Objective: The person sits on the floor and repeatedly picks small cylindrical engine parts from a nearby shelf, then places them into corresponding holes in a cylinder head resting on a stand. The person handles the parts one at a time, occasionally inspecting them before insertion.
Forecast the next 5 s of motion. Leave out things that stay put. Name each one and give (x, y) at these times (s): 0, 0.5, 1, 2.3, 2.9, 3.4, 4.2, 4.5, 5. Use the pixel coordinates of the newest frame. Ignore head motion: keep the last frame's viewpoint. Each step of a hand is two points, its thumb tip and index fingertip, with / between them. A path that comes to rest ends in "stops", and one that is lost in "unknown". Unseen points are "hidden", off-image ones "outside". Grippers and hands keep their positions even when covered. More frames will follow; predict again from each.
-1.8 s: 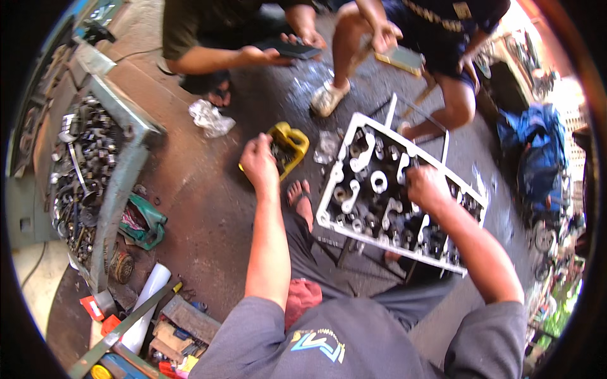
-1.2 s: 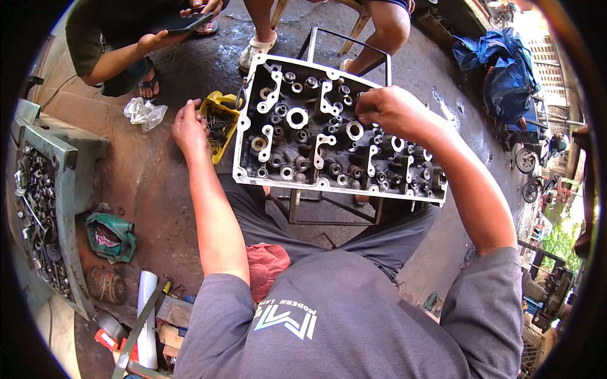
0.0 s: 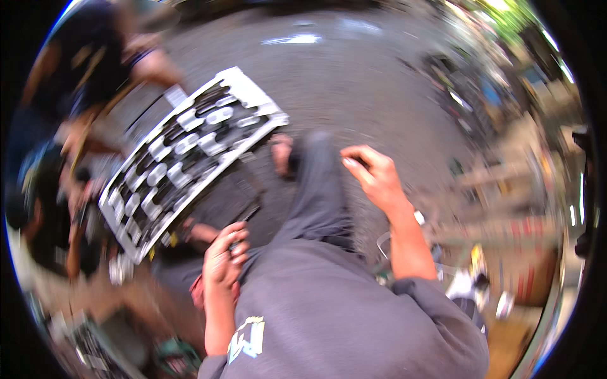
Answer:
small cylindrical valve stem seal: hidden hidden hidden (309, 202) (312, 211) (286, 214) (297, 229) hidden hidden
handful of small dark valve seals: (232, 249) (308, 215) (309, 216) (302, 220) hidden hidden hidden hidden hidden
left hand: (233, 237)/(240, 225) (313, 189)/(323, 197) (314, 193)/(321, 196) (305, 195)/(315, 195) (306, 217)/(308, 201) (284, 224)/(279, 206) (284, 216)/(299, 232) (282, 214)/(292, 227) (247, 232)/(241, 232)
right hand: (349, 162)/(347, 156) (533, 259)/(536, 258) (552, 246)/(557, 241) (532, 239)/(534, 217) (394, 209)/(349, 187) (339, 216)/(294, 204) (311, 229)/(295, 225) (306, 227)/(290, 217) (304, 148)/(296, 144)

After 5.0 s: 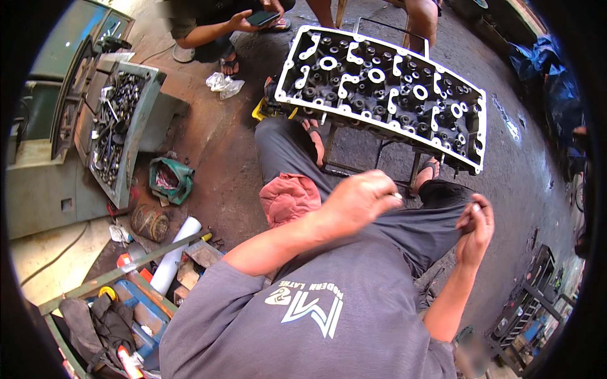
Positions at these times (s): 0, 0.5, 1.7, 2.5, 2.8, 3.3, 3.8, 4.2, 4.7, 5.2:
left hand: (398, 203)/(392, 196) (375, 83)/(377, 83) (373, 91)/(370, 92) (254, 76)/(256, 79) (263, 77)/(264, 80) (268, 76)/(268, 80) (258, 79)/(261, 82) (332, 115)/(338, 116) (430, 191)/(437, 172) (365, 87)/(391, 51)
right hand: (476, 208)/(474, 197) (481, 181)/(481, 177) (475, 173)/(476, 169) (403, 92)/(407, 90) (391, 92)/(399, 95) (390, 96)/(396, 95) (392, 91)/(398, 92) (378, 133)/(354, 137) (414, 158)/(395, 153) (521, 152)/(518, 153)

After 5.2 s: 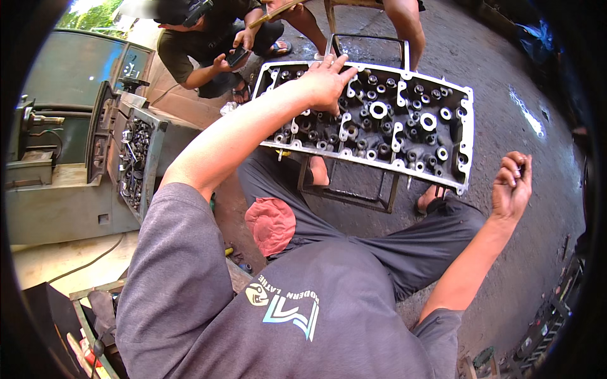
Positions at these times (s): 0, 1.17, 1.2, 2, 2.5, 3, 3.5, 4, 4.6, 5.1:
left hand: (333, 111)/(355, 67) (336, 122)/(361, 63) (336, 122)/(361, 63) (339, 115)/(362, 60) (345, 181)/(366, 181) (367, 191)/(389, 193) (357, 195)/(343, 217) (416, 316)/(410, 291) (405, 333)/(421, 319) (388, 251)/(396, 234)
right hand: (526, 158)/(521, 160) (485, 110)/(480, 115) (485, 111)/(480, 115) (485, 108)/(480, 112) (519, 184)/(512, 174) (362, 205)/(356, 199) (429, 219)/(420, 207) (400, 236)/(392, 230) (390, 239)/(384, 233) (430, 237)/(410, 209)

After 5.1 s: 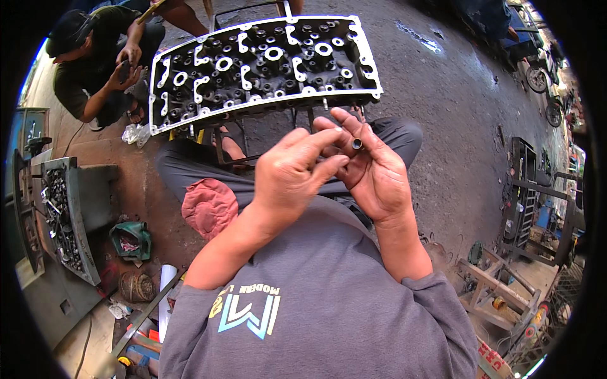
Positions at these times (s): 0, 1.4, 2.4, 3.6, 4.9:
small cylindrical valve stem seal: (357, 145) (354, 162) (371, 188) (418, 185) hidden
handful of small dark valve seals: hidden (332, 174) (352, 194) hidden hidden
left hand: (338, 158)/(337, 135) (350, 149)/(354, 155) (373, 180)/(373, 182) (413, 180)/(417, 174) (354, 173)/(354, 179)
right hand: (371, 128)/(338, 114) (524, 290)/(526, 286) outside (506, 297)/(515, 265) (369, 196)/(364, 182)

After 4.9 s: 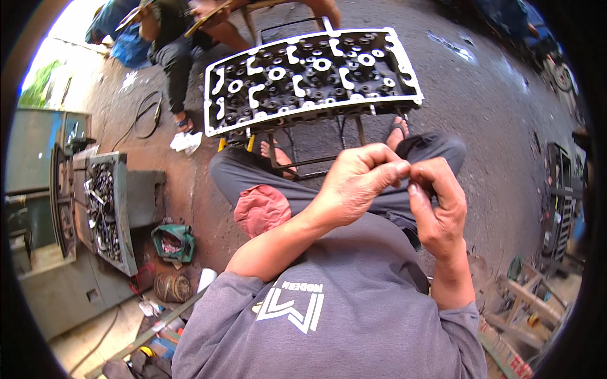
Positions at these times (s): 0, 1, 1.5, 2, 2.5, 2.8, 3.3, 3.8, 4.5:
left hand: (403, 166)/(403, 173) (369, 163)/(352, 157) (358, 158)/(359, 174) unknown
right hand: (417, 187)/(413, 173) (389, 153)/(375, 145) (364, 174)/(368, 131) (367, 165)/(372, 127) (365, 166)/(369, 127) (420, 129)/(427, 101) (445, 121)/(451, 112) stops

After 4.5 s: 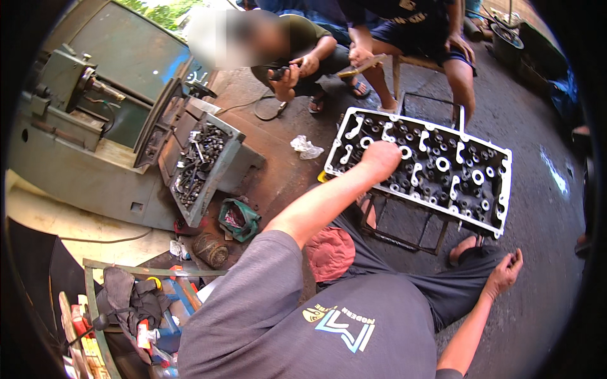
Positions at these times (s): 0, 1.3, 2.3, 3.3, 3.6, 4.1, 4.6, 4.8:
left hand: (393, 161)/(389, 160) (400, 157)/(392, 155) (320, 176)/(317, 184) (323, 175)/(320, 183) (323, 176)/(320, 183) (326, 174)/(324, 181) (308, 167)/(316, 174) (350, 174)/(358, 181)
right hand: (512, 254)/(519, 249) (514, 250)/(520, 244) (405, 162)/(420, 135) (408, 163)/(419, 152) (408, 163)/(418, 151) (407, 164)/(418, 149) (403, 156)/(412, 138) (398, 178)/(383, 180)

